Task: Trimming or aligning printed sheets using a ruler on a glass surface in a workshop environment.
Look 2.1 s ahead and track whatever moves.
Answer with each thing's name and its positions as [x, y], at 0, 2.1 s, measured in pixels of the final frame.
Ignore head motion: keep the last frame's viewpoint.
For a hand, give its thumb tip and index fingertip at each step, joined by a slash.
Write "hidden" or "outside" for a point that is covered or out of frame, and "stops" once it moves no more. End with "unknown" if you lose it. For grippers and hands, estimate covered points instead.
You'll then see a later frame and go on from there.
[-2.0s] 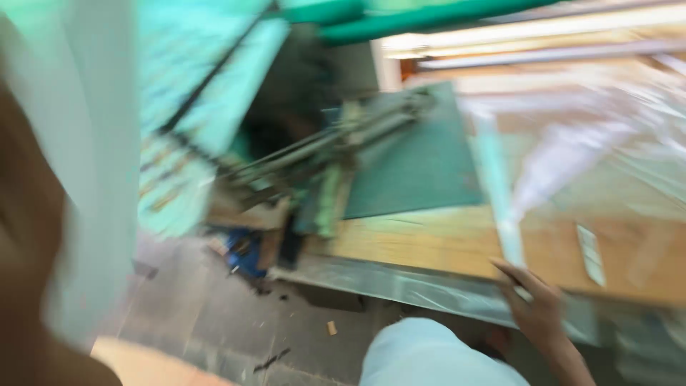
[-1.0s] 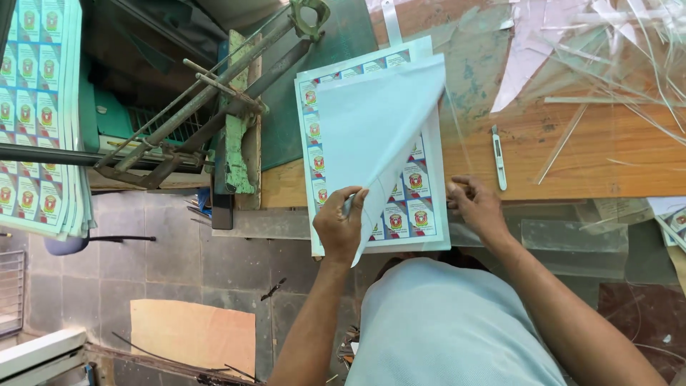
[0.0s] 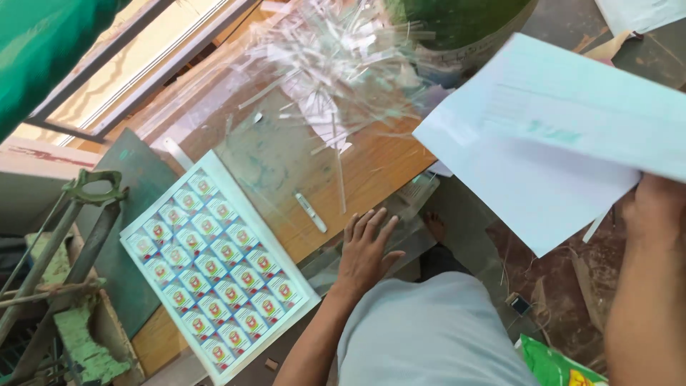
laminated printed card sheet: [218, 266] [236, 286]
left hand: [406, 254]/[397, 216] [337, 325]/[304, 306]

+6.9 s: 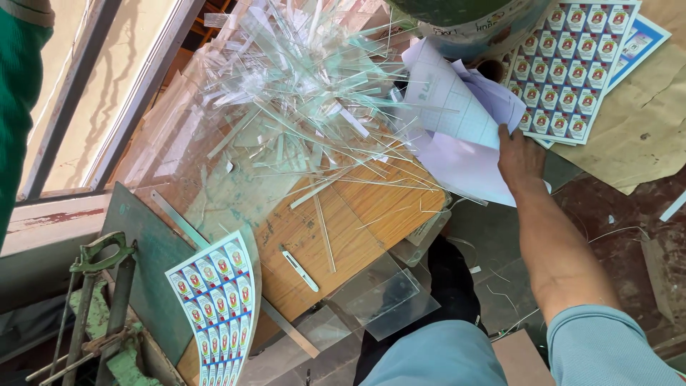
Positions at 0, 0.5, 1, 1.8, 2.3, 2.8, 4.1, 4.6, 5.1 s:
laminated printed card sheet: hidden hidden [248, 298] [250, 316] [249, 328] [261, 298] [240, 318] stops
white paper sheets: [463, 123] [479, 139] [489, 112] hidden hidden hidden hidden hidden hidden
long steel ruler: [193, 235] [193, 235] [193, 235] [210, 301] [226, 273] [215, 301] [236, 263] [239, 259] [243, 255]
right hand: [503, 150]/[505, 122] [537, 140]/[527, 130] [541, 129]/[551, 106] [309, 320]/[302, 304] [322, 287]/[328, 272] [306, 332]/[302, 309] [331, 325]/[315, 304] stops

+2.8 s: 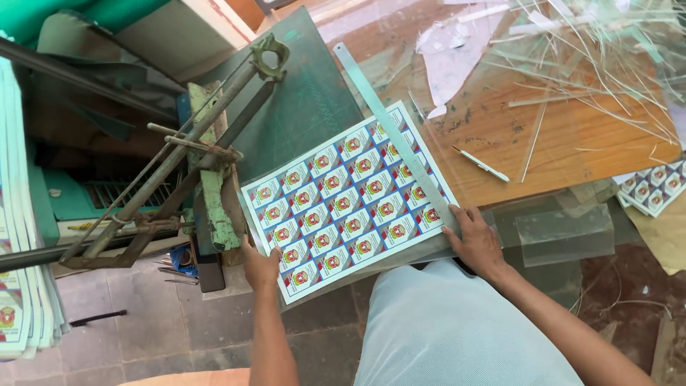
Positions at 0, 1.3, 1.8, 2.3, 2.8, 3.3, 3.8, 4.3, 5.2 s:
long steel ruler: [397, 139] [406, 129] [407, 130] [407, 131] [406, 130] [401, 130] [408, 141] stops
white utility knife: [483, 165] [483, 165] [483, 165] [483, 165] [483, 165] [483, 165] [466, 159] [425, 127] hidden
left hand: [278, 247]/[248, 236] [429, 182]/[405, 127] [430, 180]/[398, 125] [430, 180]/[396, 125] [430, 181]/[396, 125] stops
right hand: [445, 228]/[453, 204] [454, 242]/[454, 212] [455, 241]/[456, 212] [455, 241]/[455, 211] [454, 241]/[454, 211] [456, 239]/[455, 210] [465, 167]/[470, 141] [423, 126]/[426, 113] [396, 119]/[393, 103]

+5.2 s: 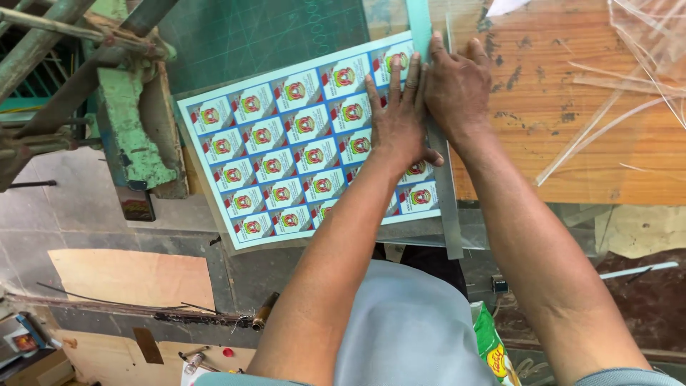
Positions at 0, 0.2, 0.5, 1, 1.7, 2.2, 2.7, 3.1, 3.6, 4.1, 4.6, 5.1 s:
laminated printed card sheet: [313, 153] [313, 153] [313, 153] [313, 153] [313, 153] [313, 153] [331, 153] [314, 183] [233, 121] [346, 126] [347, 144] [375, 156]
long steel ruler: [432, 107] [432, 107] [432, 107] [432, 107] [432, 107] [432, 107] [441, 86] [462, 104] [499, 60] [459, 74] [410, 87] [421, 100]
white utility knife: hidden hidden hidden hidden hidden [479, 254] [464, 243] [497, 256] [545, 222] [478, 225] [443, 244] [438, 245]
left hand: [441, 167]/[424, 65] [442, 168]/[425, 65] [437, 155]/[428, 63] [442, 169]/[429, 63] [442, 170]/[429, 65] [407, 155]/[383, 76] [267, 128]/[226, 75] [210, 131]/[202, 116] [107, 158]/[107, 153] [289, 198]/[281, 197] [327, 183]/[292, 148] [422, 114]/[409, 16]
right hand: [433, 61]/[438, 31] [437, 74]/[440, 47] [446, 136]/[451, 105] [458, 222]/[461, 197] [463, 267]/[466, 244] [480, 268]/[488, 249] [440, 253]/[467, 243] [481, 261]/[477, 255] [530, 230]/[519, 216] [463, 236]/[474, 199] [436, 248]/[455, 212] [433, 254]/[453, 227]

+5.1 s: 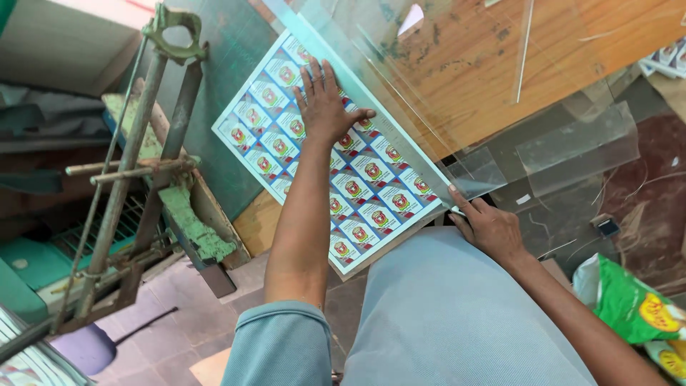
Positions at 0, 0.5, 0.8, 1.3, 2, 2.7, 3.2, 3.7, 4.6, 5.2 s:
long steel ruler: [370, 107] [362, 98] [356, 96] [360, 99] [357, 99] [357, 103] [361, 103] [361, 103] [368, 112] [365, 110]
white utility knife: [458, 211] [462, 210] [462, 211] [461, 212] [458, 212] [456, 215] [466, 208] [434, 130] [440, 183] [437, 178]
left hand: [375, 116]/[323, 61] [376, 111]/[316, 53] [378, 114]/[316, 55] [375, 118]/[333, 52] [373, 119]/[317, 56] [372, 119]/[315, 58] [360, 114]/[302, 54] [359, 120]/[302, 58] [362, 119]/[304, 57] [362, 118]/[308, 62]
right hand: [452, 220]/[451, 186] [459, 215]/[456, 187] [458, 217]/[455, 188] [457, 217]/[454, 188] [456, 219]/[452, 190] [454, 222]/[450, 192] [468, 220]/[458, 183] [422, 145]/[421, 124] [426, 200]/[436, 177] [423, 198]/[434, 175]

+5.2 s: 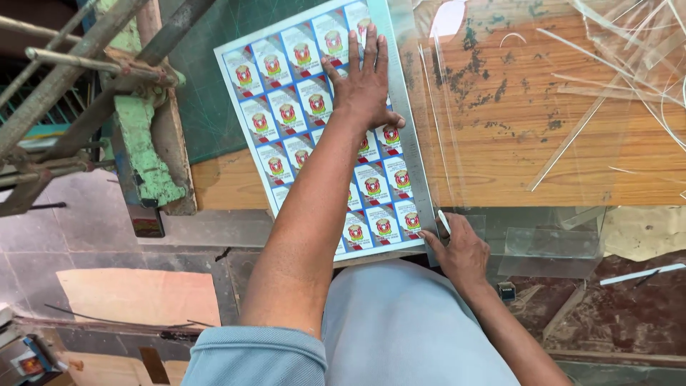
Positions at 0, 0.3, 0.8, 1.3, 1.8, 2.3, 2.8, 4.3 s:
white utility knife: [444, 223] [445, 221] [449, 219] [416, 56] [399, 1] hidden hidden hidden
right hand: [423, 235]/[442, 218] [424, 234]/[444, 217] [430, 227]/[448, 213] [417, 61]/[417, 40] [397, 6]/outside [389, 9]/outside [391, 17]/outside [446, 242]/[441, 214]

